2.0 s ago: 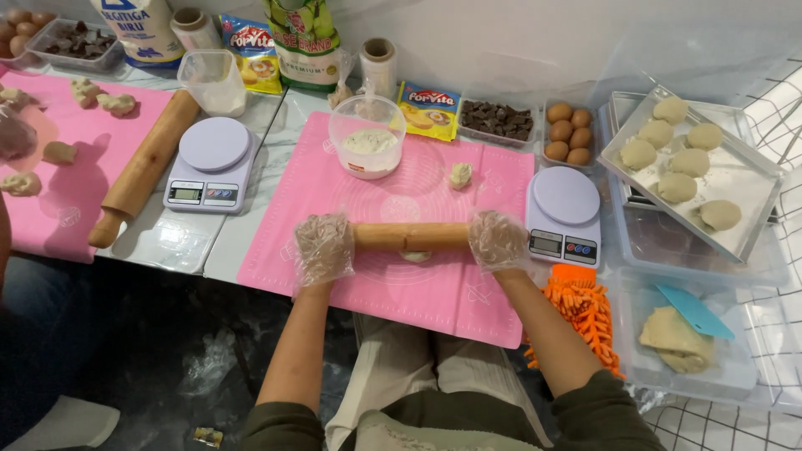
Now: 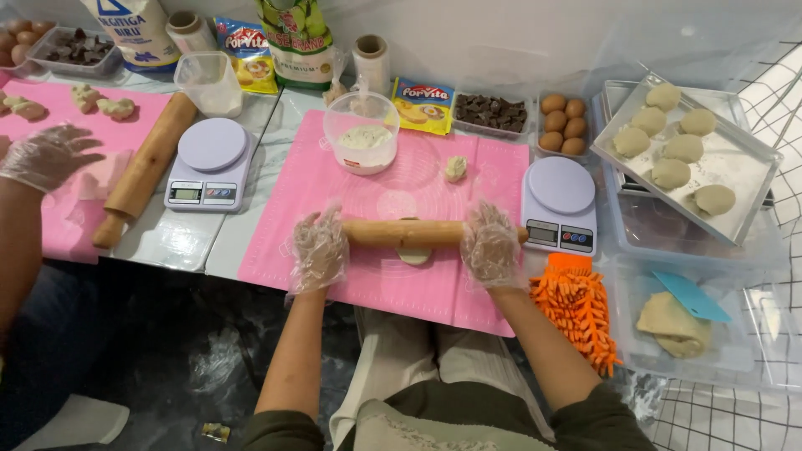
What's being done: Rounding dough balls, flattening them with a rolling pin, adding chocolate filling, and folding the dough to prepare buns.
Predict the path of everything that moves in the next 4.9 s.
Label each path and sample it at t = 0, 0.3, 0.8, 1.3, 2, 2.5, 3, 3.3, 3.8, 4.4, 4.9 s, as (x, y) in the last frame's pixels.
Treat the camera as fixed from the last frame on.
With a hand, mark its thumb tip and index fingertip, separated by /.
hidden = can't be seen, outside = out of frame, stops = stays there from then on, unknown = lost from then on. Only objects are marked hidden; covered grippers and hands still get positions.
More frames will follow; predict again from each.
wooden rolling pin: (411, 233) (410, 255) (415, 247) (412, 226) (408, 266) (411, 238) (411, 217) (407, 226) (432, 172) (461, 171) (408, 223)
piece of pale dough: (414, 247) (414, 247) (414, 247) (414, 247) (414, 247) (414, 247) (414, 247) (414, 247) (416, 239) (425, 222) (411, 226)
left hand: (341, 225)/(331, 212) (338, 261)/(338, 243) (354, 246)/(352, 223) (362, 195)/(349, 178) (343, 261)/(342, 242) (351, 222)/(350, 204) (363, 182)/(344, 165) (345, 211)/(322, 189) (397, 215)/(380, 207) (414, 214)/(405, 213) (334, 205)/(327, 206)
right hand: (459, 225)/(477, 212) (469, 259)/(482, 237) (527, 231)/(532, 239) (471, 211)/(474, 212) (457, 285)/(471, 266) (456, 234)/(468, 225) (455, 203)/(454, 186) (445, 253)/(457, 219) (467, 238)/(487, 210) (488, 239)/(506, 213) (449, 249)/(456, 217)

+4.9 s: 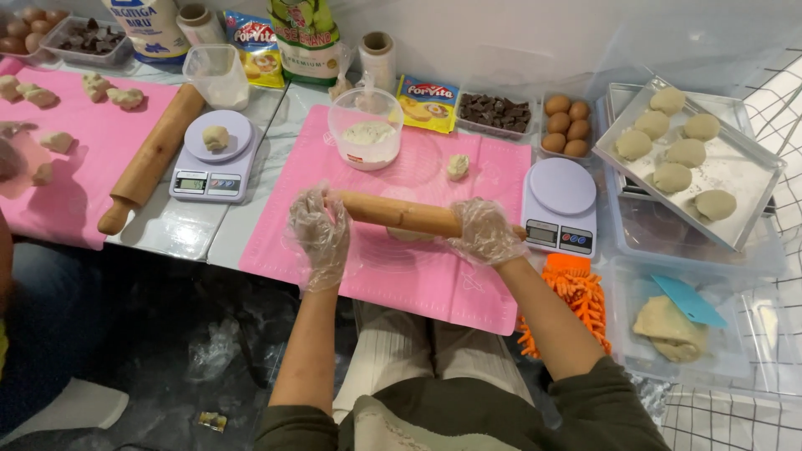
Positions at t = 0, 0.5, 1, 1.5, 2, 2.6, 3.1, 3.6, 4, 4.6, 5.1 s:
wooden rolling pin: (407, 217) (413, 221) (409, 203) (411, 209) (406, 226) (405, 235) (412, 199) (406, 226) (405, 231) (408, 196) (406, 231)
left hand: (334, 196)/(327, 196) (362, 209)/(350, 210) (360, 176)/(348, 176) (354, 182)/(345, 179) (349, 212)/(336, 199) (342, 232)/(328, 211) (360, 168)/(334, 151) (343, 231)/(331, 202) (339, 233)/(330, 211) (359, 171)/(326, 150) (339, 229)/(328, 209)
right hand: (447, 245)/(455, 213) (438, 228)/(456, 218) (443, 187)/(456, 192) (453, 197)/(464, 187) (461, 210)/(471, 196) (448, 235)/(463, 211) (459, 176)/(463, 156) (455, 224)/(471, 209) (445, 232)/(464, 209) (451, 162)/(462, 134) (447, 224)/(464, 213)

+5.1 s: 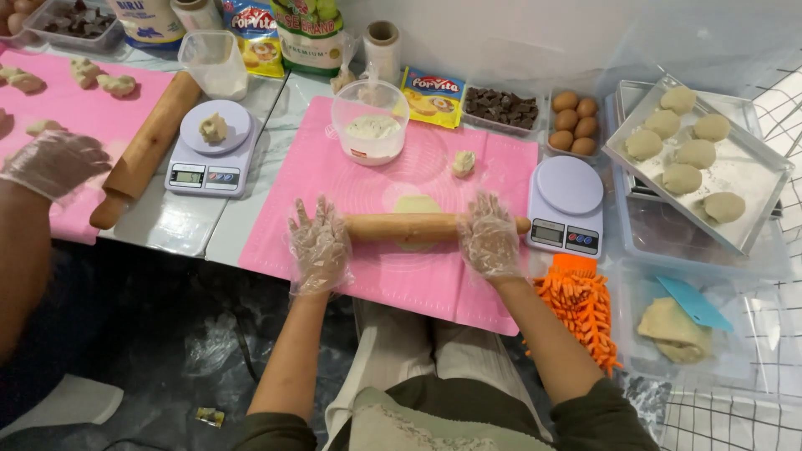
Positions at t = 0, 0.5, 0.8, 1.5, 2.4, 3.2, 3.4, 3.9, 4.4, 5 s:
wooden rolling pin: (412, 228) (409, 236) (415, 207) (416, 215) (421, 201) (415, 232) (412, 238) (423, 220) (460, 169) (462, 170)
piece of pale dough: (416, 219) (416, 219) (416, 219) (416, 219) (416, 219) (416, 219) (416, 219) (416, 219) (423, 223) (387, 199)
left hand: (344, 226)/(332, 204) (347, 237)/(332, 213) (360, 191)/(345, 168) (350, 210)/(340, 189) (365, 180)/(347, 162) (351, 233)/(332, 209) (354, 248)/(334, 226) (350, 243)/(316, 218) (417, 212)/(410, 196) (422, 197)/(413, 179)
right hand: (455, 222)/(471, 210) (452, 239)/(476, 218) (457, 183)/(470, 160) (460, 199)/(468, 173) (457, 175)/(468, 150) (455, 232)/(471, 206) (457, 256)/(472, 219) (476, 249)/(497, 222) (499, 230)/(521, 192) (501, 232)/(522, 193)

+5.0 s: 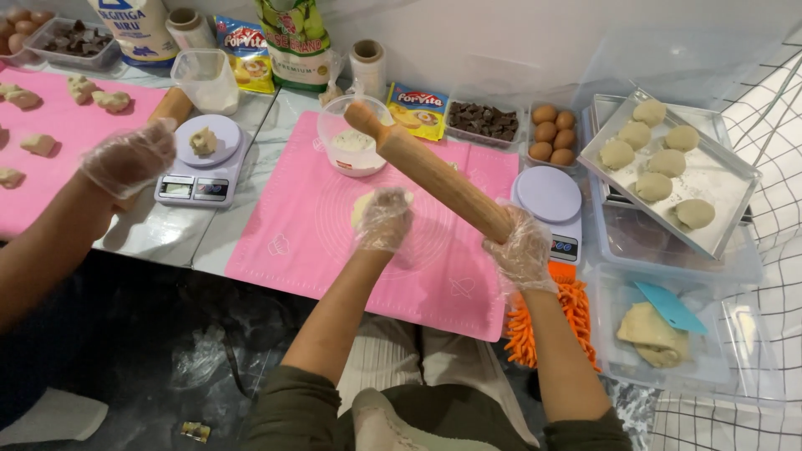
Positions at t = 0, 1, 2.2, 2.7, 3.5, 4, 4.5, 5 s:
wooden rolling pin: (444, 183) (397, 222) (396, 241) (391, 254) (395, 245) (280, 174) (270, 192) (285, 179)
piece of pale dough: (372, 212) (393, 234) stops
left hand: (406, 210)/(398, 192) (342, 200)/(330, 206) (340, 242)/(322, 213) (337, 261)/(317, 235) (358, 262)/(352, 242) (298, 239)/(270, 238) (290, 225)/(272, 257) (300, 210)/(288, 240)
right hand: (482, 242)/(501, 204) (430, 219)/(447, 210) (440, 245)/(447, 218) (435, 267)/(450, 239) (438, 267)/(458, 226) (447, 249)/(461, 216) (527, 129)/(527, 112) (501, 150)/(506, 122)

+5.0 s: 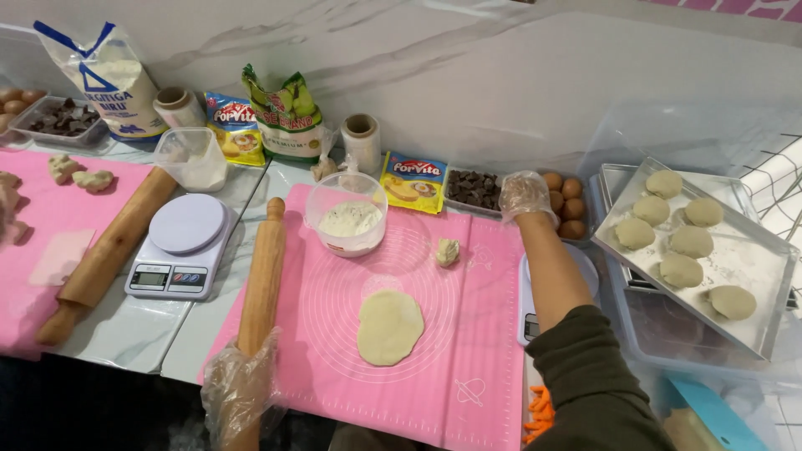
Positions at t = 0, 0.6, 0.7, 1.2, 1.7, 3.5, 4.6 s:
wooden rolling pin: (261, 291) (264, 292) (263, 291) (256, 301) (254, 304) stops
dark chocolate chunk: hidden hidden (482, 198) (392, 323) stops
left hand: (277, 325)/(265, 354) (282, 329)/(257, 351) (278, 335)/(243, 347) (276, 359)/(230, 351) (275, 364)/(231, 348) (356, 333)/(356, 317) (358, 335)/(358, 327)
right hand: (504, 224)/(508, 194) (491, 186)/(493, 189) (475, 203)/(471, 198) (392, 320)/(392, 314) (411, 292)/(411, 286) (554, 180)/(553, 187) (486, 200)/(487, 201)

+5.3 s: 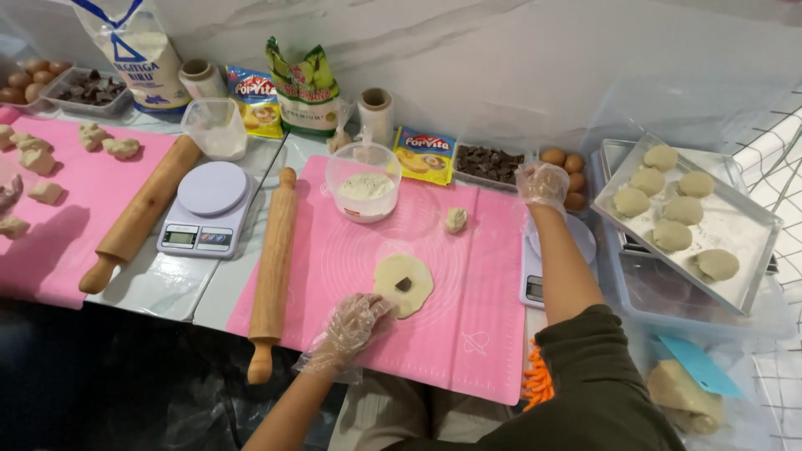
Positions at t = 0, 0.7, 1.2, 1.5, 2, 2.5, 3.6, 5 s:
piece of pale dough: (403, 284) (401, 282) (403, 278) (408, 276) (414, 299) (423, 300) stops
left hand: (390, 319)/(390, 306) (391, 308)/(385, 307) (393, 290)/(391, 278) (395, 275)/(394, 267) (408, 299)/(403, 281) (406, 309)/(404, 303) (425, 307)/(421, 297) (423, 318)/(415, 290)
right hand: (516, 169)/(524, 172) (416, 263)/(423, 263) (416, 277)/(406, 267) (412, 282)/(409, 262) (426, 291)/(430, 277) (441, 305)/(440, 283) (419, 316)/(419, 289) (436, 305)/(437, 286)

